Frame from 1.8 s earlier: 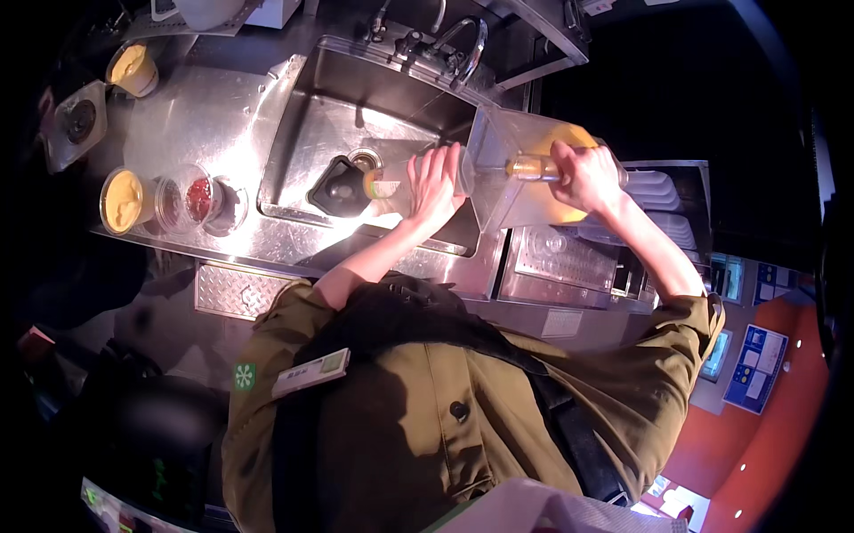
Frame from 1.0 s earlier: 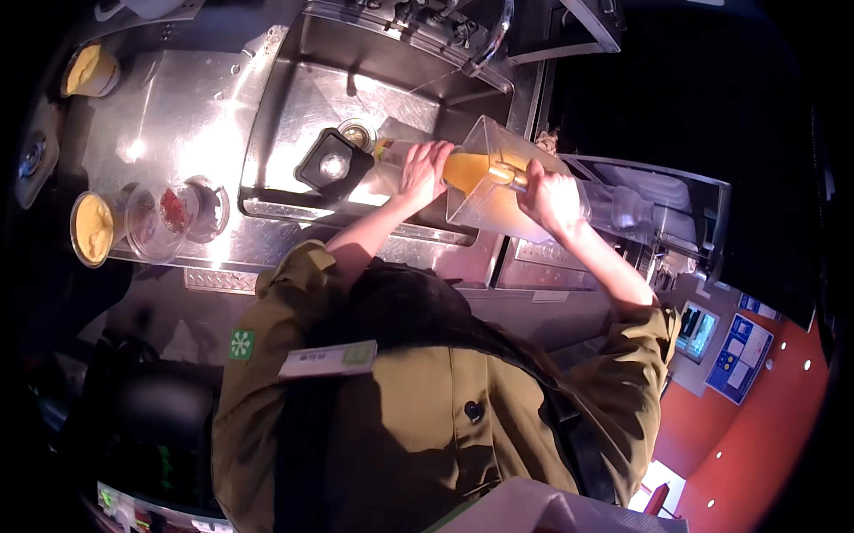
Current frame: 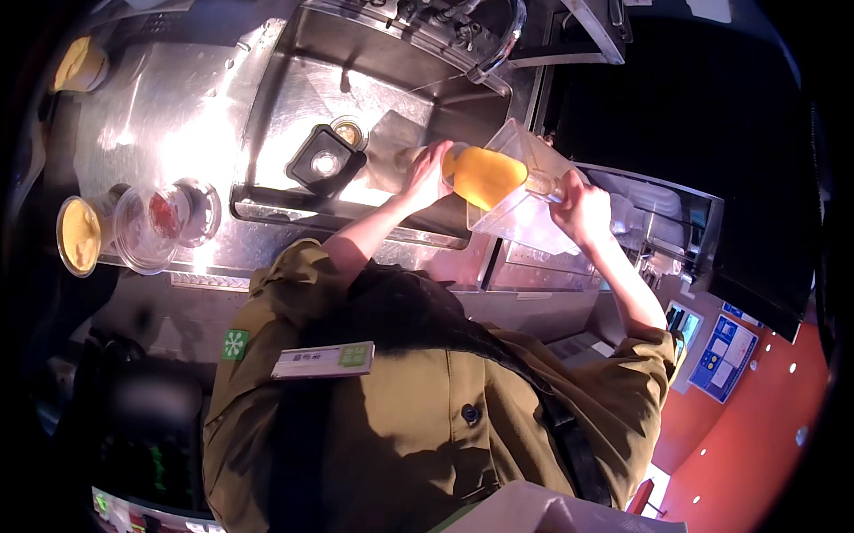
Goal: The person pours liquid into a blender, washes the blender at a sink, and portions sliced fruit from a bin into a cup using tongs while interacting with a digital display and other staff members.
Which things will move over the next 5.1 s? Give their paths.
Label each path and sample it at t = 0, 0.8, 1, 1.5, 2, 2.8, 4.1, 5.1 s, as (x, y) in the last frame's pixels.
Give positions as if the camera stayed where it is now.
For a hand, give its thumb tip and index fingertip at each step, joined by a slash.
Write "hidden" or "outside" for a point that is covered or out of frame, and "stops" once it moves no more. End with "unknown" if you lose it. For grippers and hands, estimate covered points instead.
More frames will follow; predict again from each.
clear blender jar: (524, 189) (547, 207) (553, 205) (562, 212) (571, 224) (597, 252) (608, 229) (564, 241)
clear plastic drink cup: (435, 167) (445, 173) (450, 172) (465, 161) (447, 156) (453, 177) (486, 166) (410, 145)
left hand: (454, 186)/(450, 140) (473, 190)/(466, 144) (479, 190)/(469, 143) (474, 188)/(460, 130) (448, 190)/(435, 125) (457, 199)/(452, 145) (496, 195)/(490, 137) (415, 172)/(390, 117)
right hand: (563, 199)/(569, 189) (588, 208)/(594, 195) (592, 206)/(599, 196) (601, 234)/(612, 218) (589, 244)/(594, 246) (602, 218)/(611, 210) (648, 205)/(652, 194) (513, 198)/(540, 181)

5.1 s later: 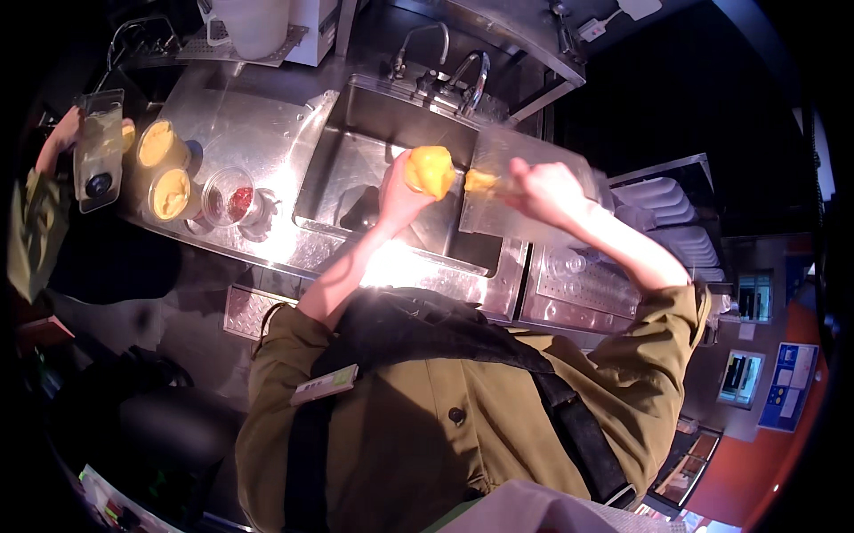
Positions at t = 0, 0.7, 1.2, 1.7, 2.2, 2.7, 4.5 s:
clear blender jar: (531, 184) (501, 183) (408, 156) (409, 174) stops
clear plastic drink cup: (428, 173) (392, 152) (355, 172) (359, 220) (416, 208) (511, 175) (257, 512)
left hand: (435, 195)/(411, 152) (409, 171)/(369, 133) (373, 186)/(313, 160) (380, 232)/(317, 216) (438, 225)/(373, 181) (385, 135)/(388, 142) (270, 497)/(241, 519)
right hand: (508, 195)/(526, 176) (472, 195)/(480, 179) (437, 158)/(439, 157) (450, 112)/(468, 98) (471, 197)/(448, 160) (501, 217)/(497, 192) (427, 186)/(418, 187)

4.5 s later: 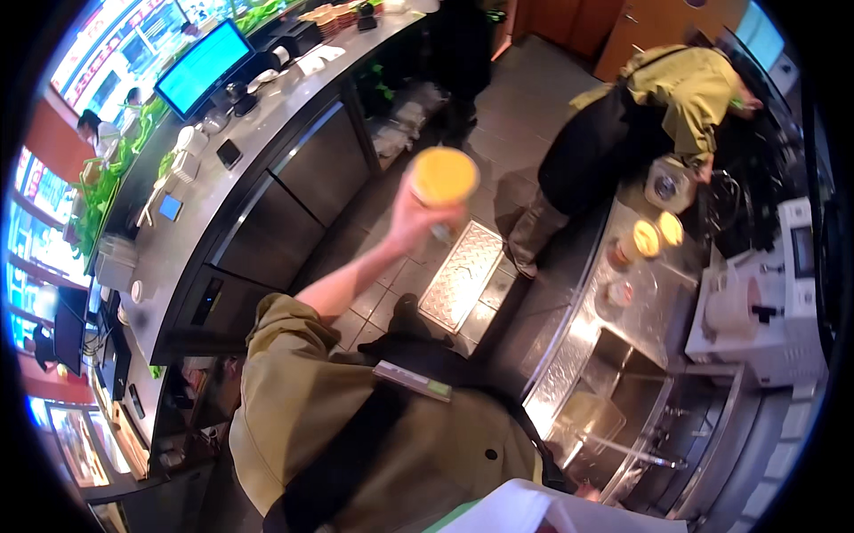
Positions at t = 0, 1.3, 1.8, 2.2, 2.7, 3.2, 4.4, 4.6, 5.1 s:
clear blender jar: (580, 426) (580, 426) (601, 408) (597, 429) (591, 421) (580, 432) (601, 438) (600, 430) (578, 424)
metal faucet handle: (666, 462) (666, 462) (666, 462) (647, 457) (645, 450) (648, 450) (638, 457) (641, 447) (652, 432)
left hand: (458, 208)/(439, 162) (518, 269)/(525, 271) (585, 416)/(579, 418) (606, 421)/(604, 415) (586, 432)/(598, 412) (622, 396)/(607, 411) (586, 420)/(613, 419) (593, 424)/(611, 423) (585, 382)/(582, 379)
right hand: (585, 424)/(582, 416) (571, 453)/(569, 453) (596, 421)/(597, 414) (633, 455)/(636, 461) (634, 440)/(631, 442) (600, 454)/(591, 462) (638, 460)/(646, 458) (641, 446)/(644, 448) outside

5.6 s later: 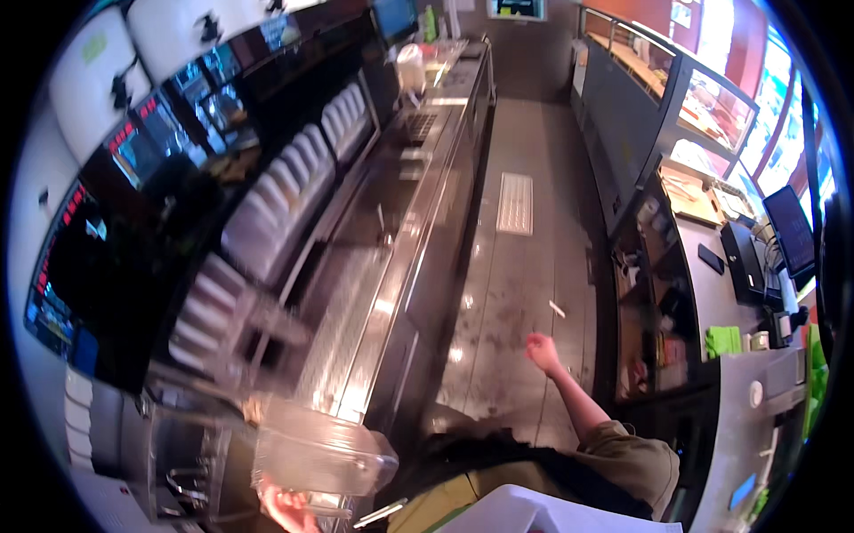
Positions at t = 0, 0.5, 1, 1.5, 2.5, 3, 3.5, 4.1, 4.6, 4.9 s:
clear blender jar: (320, 450) (475, 202) (499, 125) (465, 97) (478, 58) (472, 54) stops
stainless steel fridge door: hidden hidden hidden hidden (497, 79) (497, 79) (500, 74) (530, 74) (532, 76) (523, 69)
large clear rectangular bin: hidden hidden hidden hidden hidden hidden hidden (484, 83) (483, 91) (521, 64)
plastic bag of green avocado paste: hidden hidden hidden hidden hidden hidden hidden hidden (481, 97) (519, 73)
left hand: (260, 478)/(259, 466) (454, 191)/(443, 185) (485, 118)/(476, 118) (463, 98)/(452, 95) (478, 54)/(472, 53) (478, 54)/(470, 54) (488, 54)/(482, 61) (482, 89)/(484, 92) (488, 99)/(484, 102) (518, 73)/(518, 74)
right hand: (526, 343)/(525, 340) (591, 309)/(590, 312) (607, 255)/(609, 254) (508, 139)/(507, 140) (550, 118)/(552, 118) (512, 72)/(512, 73) (494, 74)/(492, 75) (545, 64)/(547, 63) stops

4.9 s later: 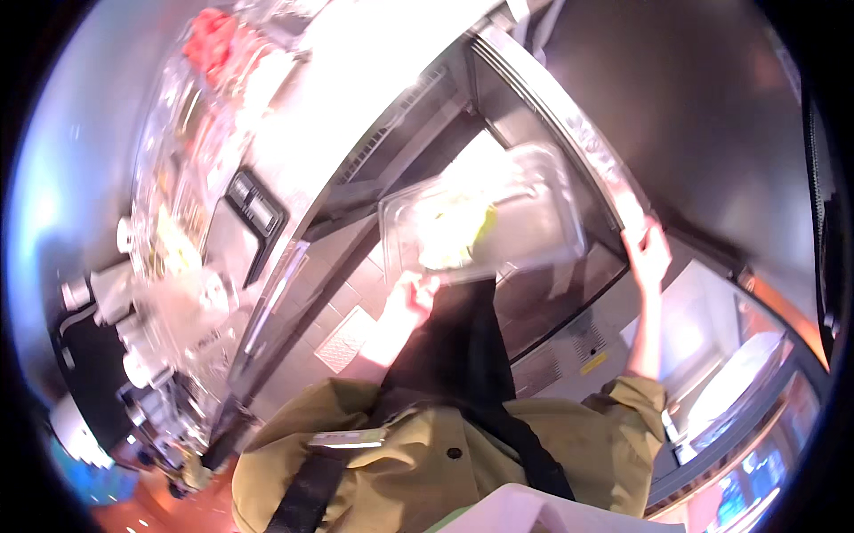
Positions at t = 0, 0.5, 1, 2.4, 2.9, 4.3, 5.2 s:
stainless steel fridge door: (560, 140) (453, 191) (346, 145) hidden hidden hidden hidden
large clear rectangular bin: (480, 220) (358, 96) (336, 97) stops
plastic bag of green avocado paste: (454, 229) (319, 130) (275, 143) (184, 252) (187, 335) (173, 371) (169, 366)
long dark measuring spoon: hidden (355, 79) (288, 92) (271, 114) (299, 97) (155, 326) (160, 325)
left hand: (415, 262)/(419, 261) (310, 177)/(319, 172) (301, 214)/(312, 202) (199, 238)/(203, 243) (193, 327)/(192, 329) (171, 375)/(167, 358) (175, 372)/(164, 361)
right hand: (627, 232)/(644, 219) (440, 273)/(445, 277) (278, 135)/(269, 122) (314, 100)/(297, 100) (341, 60)/(332, 56) (155, 303)/(160, 299) (154, 296)/(162, 290)

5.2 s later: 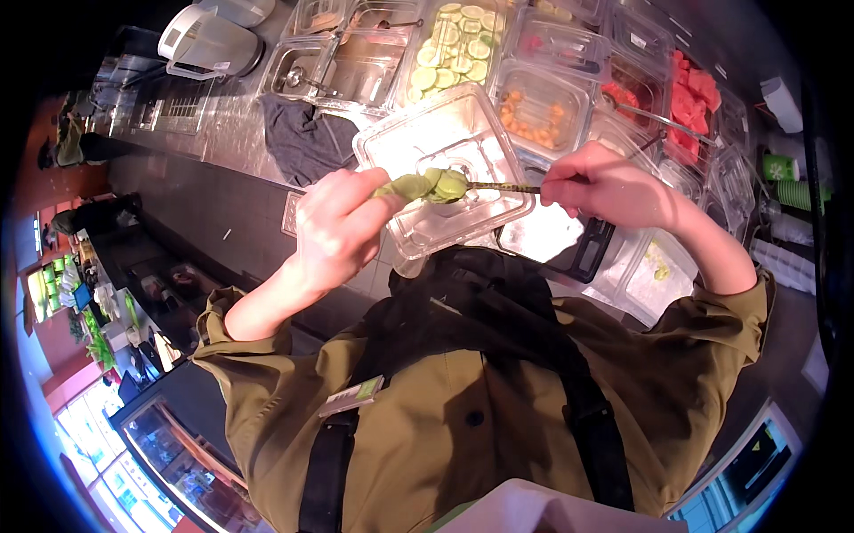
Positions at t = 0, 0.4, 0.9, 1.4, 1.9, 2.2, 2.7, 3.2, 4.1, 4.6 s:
plastic bag of green avocado paste: (384, 203) (380, 194) (383, 203) (392, 204) (386, 214) (385, 208) (346, 171) (374, 179) (349, 226) (653, 280)
long dark measuring spoon: (488, 187) (456, 180) (467, 171) (465, 185) (460, 194) (458, 179) (447, 154) (456, 147) (703, 294) (679, 285)
left hand: (370, 213)/(396, 197) (389, 216)/(378, 202) (387, 209)/(369, 211) (390, 206)/(399, 197) (384, 230)/(395, 214) (380, 239)/(394, 225) (350, 162)/(355, 140) (360, 171)/(387, 144) (362, 234)/(363, 172) (666, 276)/(676, 248)
right hand: (554, 190)/(558, 197) (492, 188)/(494, 186) (516, 156)/(507, 154) (533, 179)/(542, 191) (538, 192)/(553, 201) (530, 180)/(521, 191) (483, 180)/(482, 175) (483, 176)/(493, 172) (707, 353)/(708, 338) (642, 341)/(644, 330)

